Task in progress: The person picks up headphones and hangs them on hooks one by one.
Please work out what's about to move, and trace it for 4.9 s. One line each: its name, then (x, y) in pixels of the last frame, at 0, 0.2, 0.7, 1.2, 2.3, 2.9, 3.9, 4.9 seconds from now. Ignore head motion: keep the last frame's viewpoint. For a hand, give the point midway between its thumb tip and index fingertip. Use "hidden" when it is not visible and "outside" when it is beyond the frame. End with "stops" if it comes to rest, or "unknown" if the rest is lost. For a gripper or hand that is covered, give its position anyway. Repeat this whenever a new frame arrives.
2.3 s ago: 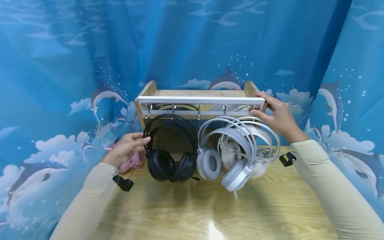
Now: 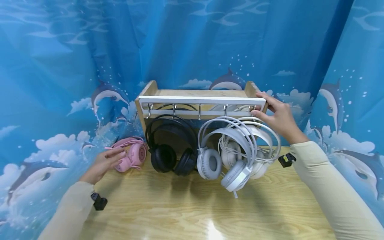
pink headphones: (130, 155) (130, 155) (130, 155) (129, 154) (129, 153) (129, 153) (126, 162) hidden
left hand: (124, 151) (115, 151) unknown

